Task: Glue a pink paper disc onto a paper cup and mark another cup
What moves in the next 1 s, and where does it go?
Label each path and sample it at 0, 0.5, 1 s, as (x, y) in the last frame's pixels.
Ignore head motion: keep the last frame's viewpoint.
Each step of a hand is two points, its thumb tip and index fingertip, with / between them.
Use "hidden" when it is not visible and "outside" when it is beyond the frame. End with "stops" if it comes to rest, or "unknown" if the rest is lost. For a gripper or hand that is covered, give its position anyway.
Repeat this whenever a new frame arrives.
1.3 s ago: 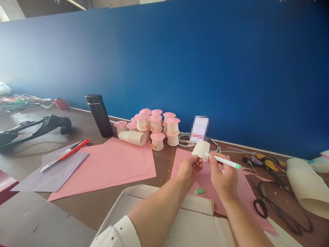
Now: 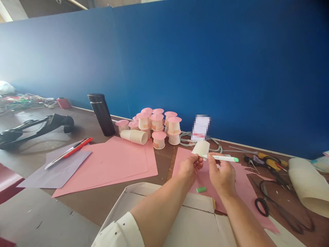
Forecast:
white marker with green end: (222, 158) (230, 156) (226, 161)
right hand: (209, 155)/(208, 154) (218, 150)/(215, 159) (213, 154)/(214, 154)

